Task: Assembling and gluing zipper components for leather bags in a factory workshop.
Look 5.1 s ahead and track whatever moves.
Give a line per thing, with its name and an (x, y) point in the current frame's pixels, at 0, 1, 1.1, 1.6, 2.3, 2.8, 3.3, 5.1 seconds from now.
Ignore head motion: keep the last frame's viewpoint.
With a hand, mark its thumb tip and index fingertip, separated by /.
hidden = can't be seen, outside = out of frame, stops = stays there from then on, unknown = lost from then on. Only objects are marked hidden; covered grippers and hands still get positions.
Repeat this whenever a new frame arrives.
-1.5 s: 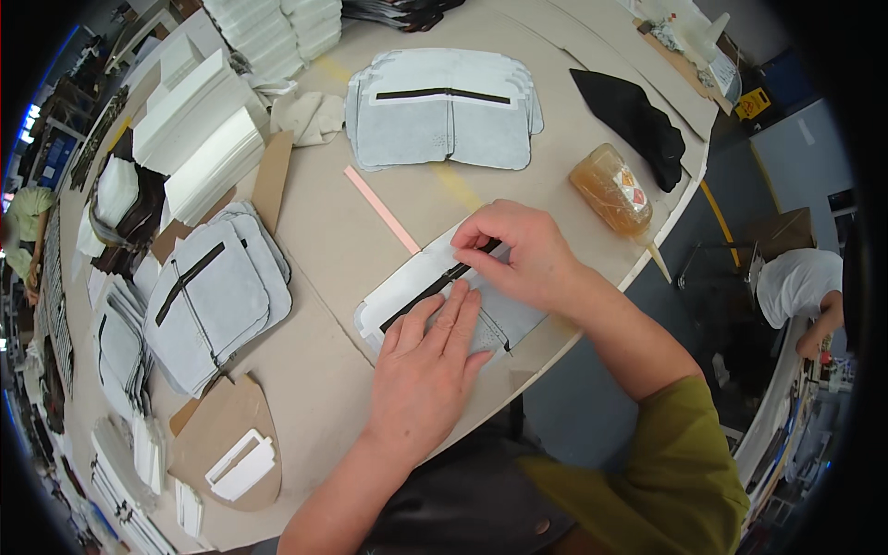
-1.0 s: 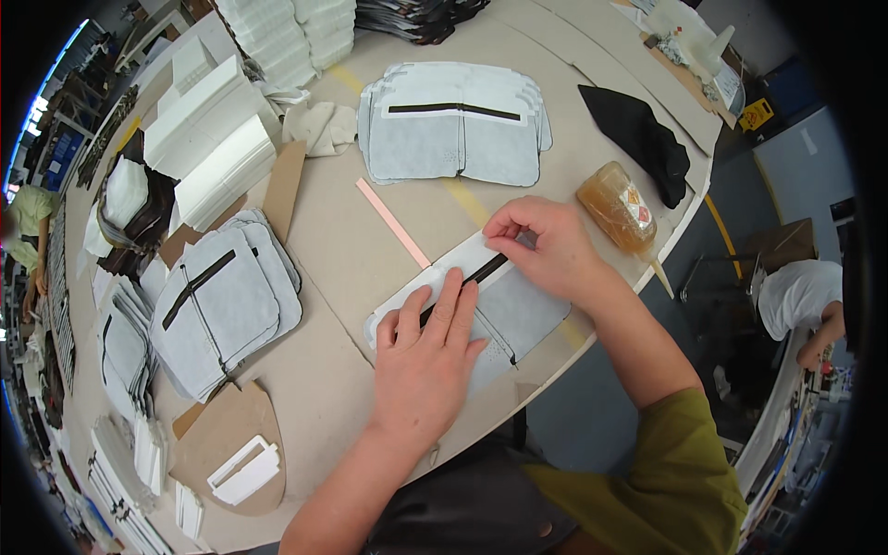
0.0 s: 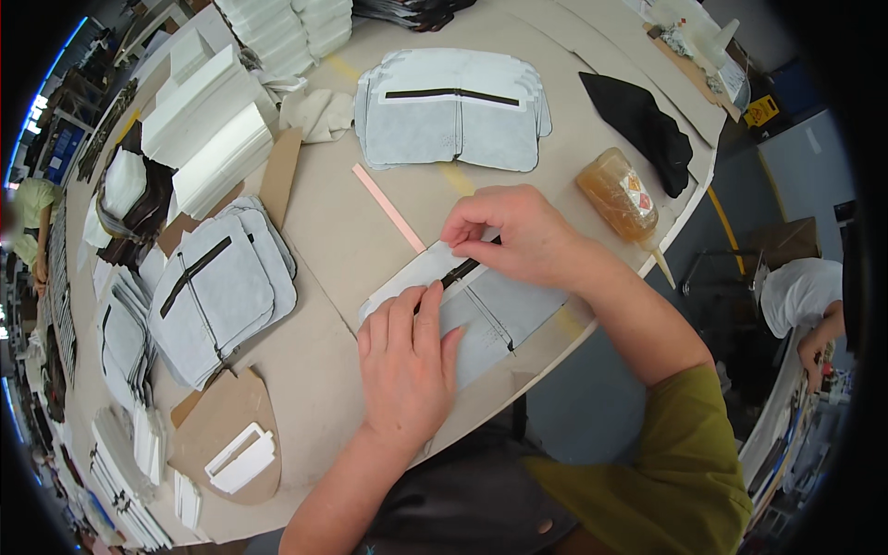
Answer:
left hand: (454, 336)/(434, 281) (465, 334)/(442, 286) (466, 333)/(443, 287) (466, 333)/(442, 287) (465, 335)/(437, 287) (464, 334)/(436, 286) (450, 332)/(431, 291) (468, 365)/(453, 309)
right hand: (461, 247)/(455, 238) (439, 253)/(433, 249) (439, 251)/(433, 247) (427, 269)/(421, 264) (456, 249)/(453, 245) (482, 222)/(478, 218) (502, 225)/(499, 219) (474, 278)/(476, 269)

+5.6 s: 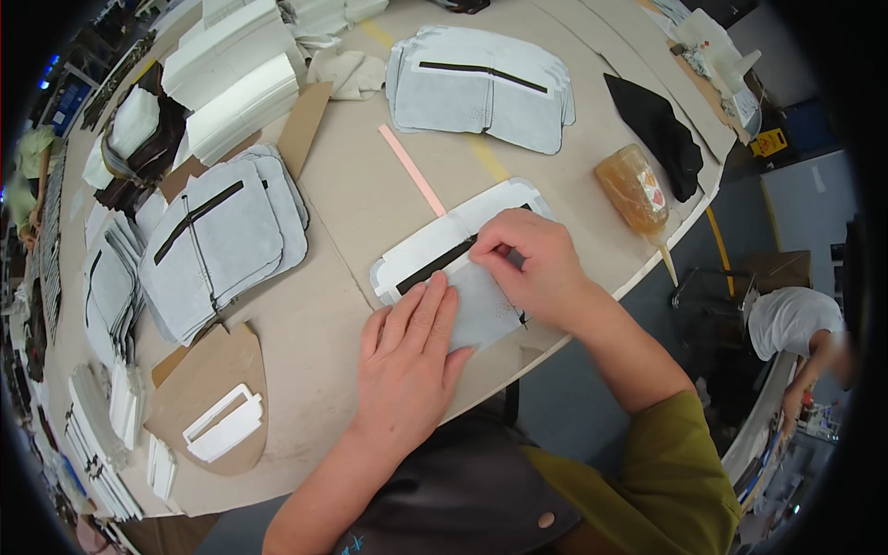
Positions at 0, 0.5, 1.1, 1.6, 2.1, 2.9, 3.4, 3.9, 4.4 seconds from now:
gray zipper panel with white reinforcement frame: (483, 269) (485, 270) (524, 291) (382, 374) stops
left hand: (460, 353)/(452, 294) (410, 307)/(376, 249) (428, 301)/(407, 225) (302, 309)/(288, 266) (389, 378)/(390, 352) (392, 376)/(391, 347) (392, 374)/(390, 344) (332, 349)/(335, 309) (327, 353)/(320, 304)
right hand: (485, 256)/(486, 248) (526, 214)/(537, 192) (601, 246)/(602, 208) (492, 359)/(472, 320) (408, 322)/(399, 312) (385, 319)/(382, 318) (402, 325)/(400, 325) (416, 321)/(410, 325) (459, 314)/(454, 305)

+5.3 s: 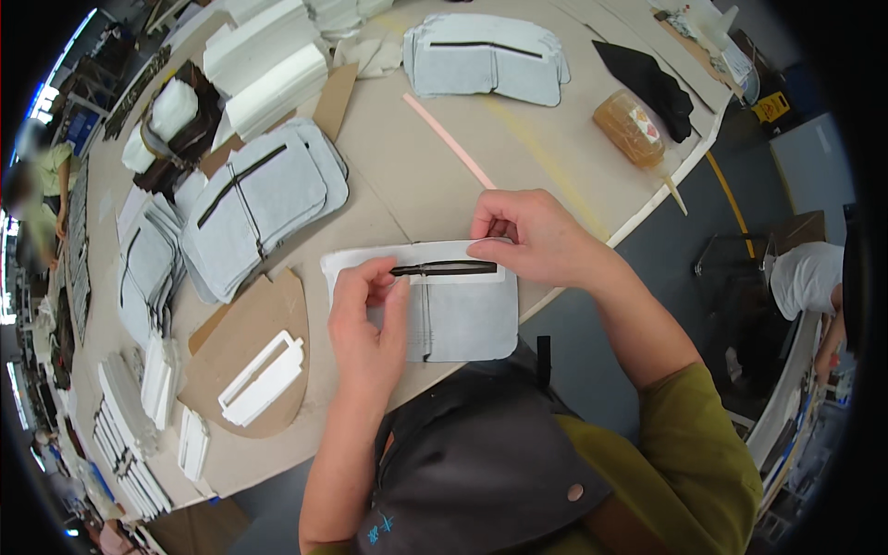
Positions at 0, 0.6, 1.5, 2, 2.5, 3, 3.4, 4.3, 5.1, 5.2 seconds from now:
gray zipper panel with white reinforcement frame: (423, 300) (479, 253) (497, 244) (495, 234) (489, 230) (465, 285) (454, 299) (451, 296) (461, 200) (477, 125)
left hand: (404, 291)/(392, 262) (417, 233)/(412, 214) (405, 217)/(413, 216) (398, 213)/(408, 206) (428, 243)/(416, 199) (358, 281)/(335, 232) (460, 334)/(464, 314) (452, 338)/(436, 303) (430, 326)/(422, 308) (405, 310)/(398, 300)
right hand: (476, 252)/(480, 243) (508, 180)/(511, 178) (517, 163)/(526, 174) (526, 156)/(530, 169) (535, 197)/(532, 164) (510, 251)/(497, 194) (469, 281)/(470, 279) (490, 240)/(497, 218) (487, 131)/(491, 129) (516, 73)/(521, 74)

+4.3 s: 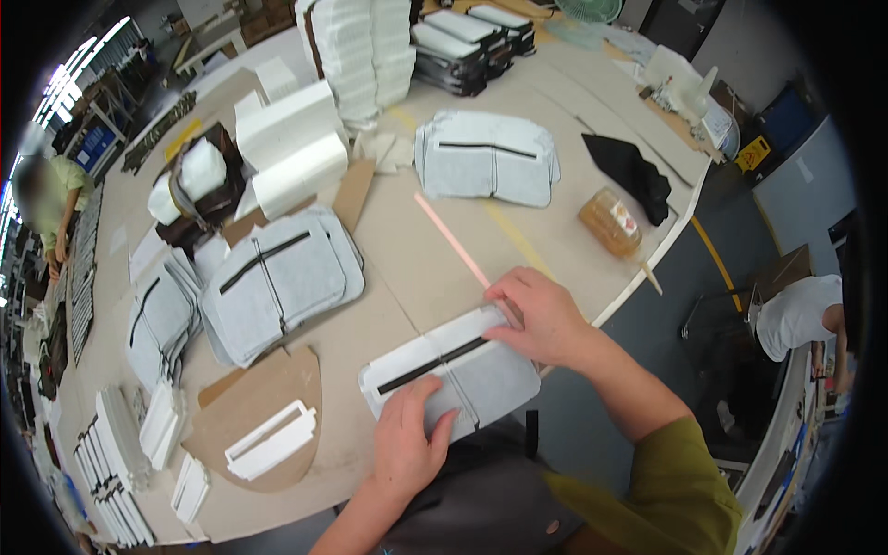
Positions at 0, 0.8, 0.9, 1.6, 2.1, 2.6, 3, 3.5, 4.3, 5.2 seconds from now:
gray zipper panel with white reinforcement frame: (451, 376) (462, 289) (480, 219) (496, 155) stops
gray panel with black zipper slot: (273, 280) (273, 280) (273, 280) (278, 277) (307, 247) (505, 290) stops
left hand: (451, 413)/(438, 382) (432, 402)/(427, 387) (412, 388)/(406, 379) (333, 302)/(308, 256) (297, 301)/(296, 256) (471, 354)/(499, 319) (477, 359)/(481, 320) (492, 328)/(478, 282) (487, 331)/(470, 284) (492, 336)/(484, 289)
right hand: (488, 328)/(495, 309) (489, 230)/(492, 227) (516, 172)/(520, 173) (351, 266)/(346, 245) (355, 210)/(344, 200) (569, 267)/(559, 264) (555, 281)/(552, 266) (505, 306)/(488, 276) (505, 286)/(497, 268) (523, 327)/(512, 308)

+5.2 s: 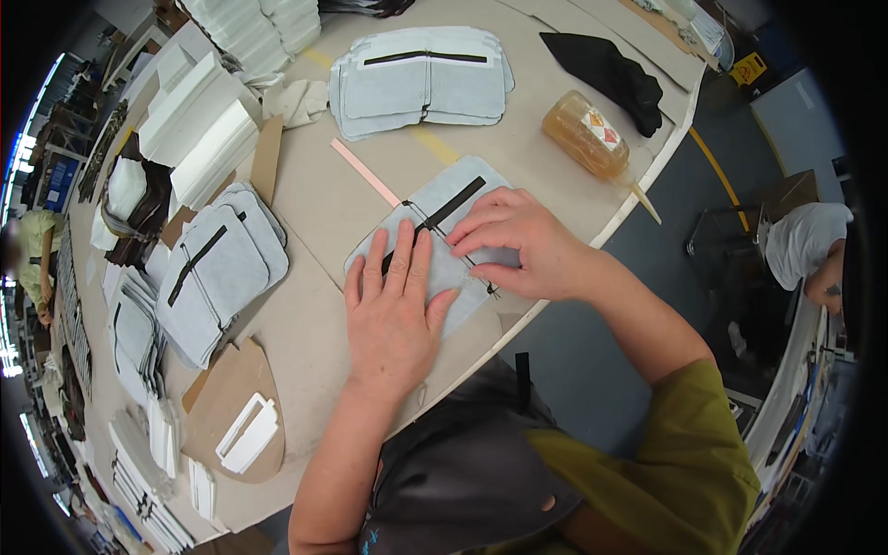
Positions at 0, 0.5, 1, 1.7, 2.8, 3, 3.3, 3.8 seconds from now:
gray panel with black zipper slot: (443, 244) (444, 245) (446, 246) (414, 264) stops
amber glue squeeze bottle: (587, 136) (587, 136) (587, 136) (598, 134) (145, 435) (148, 433) (140, 426) (152, 435)
left hand: (445, 292)/(427, 237) (451, 293)/(432, 239) (425, 329)/(384, 272) (276, 464)/(279, 462) (281, 463)/(247, 456) (281, 463)/(247, 456) unknown
right hand: (482, 276)/(462, 257) (484, 280)/(458, 244) (485, 271)/(459, 205) (589, 147)/(587, 116) (153, 449)/(145, 409) (159, 445)/(149, 409) (144, 436)/(140, 401) (166, 450)/(153, 415)

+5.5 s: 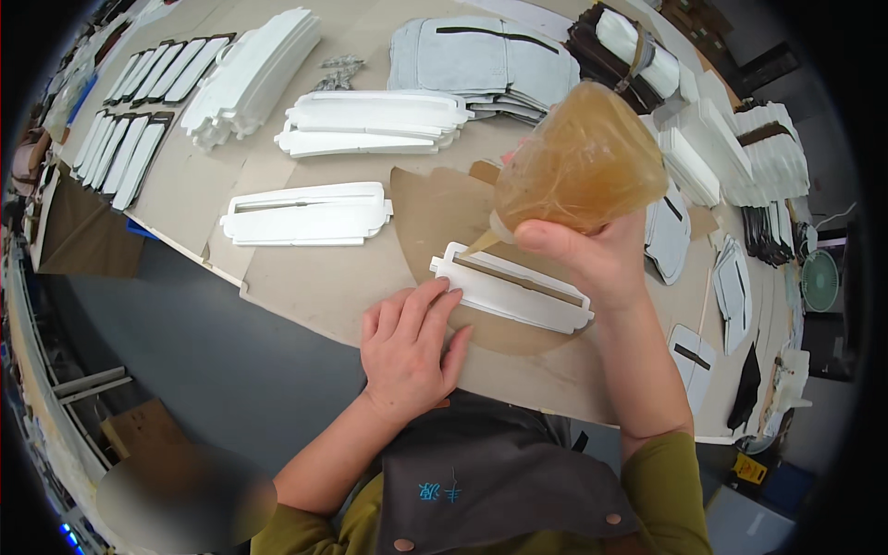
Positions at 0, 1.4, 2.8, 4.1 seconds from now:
amber glue squeeze bottle: (576, 169) (571, 161) (674, 255) (504, 170)
left hand: (455, 330)/(453, 293) (452, 332)/(448, 294) (442, 324)/(446, 290) (417, 291)/(434, 254)
right hand: (530, 230)/(551, 113) (535, 201)/(544, 137) (662, 258)/(665, 232) (457, 206)/(486, 144)

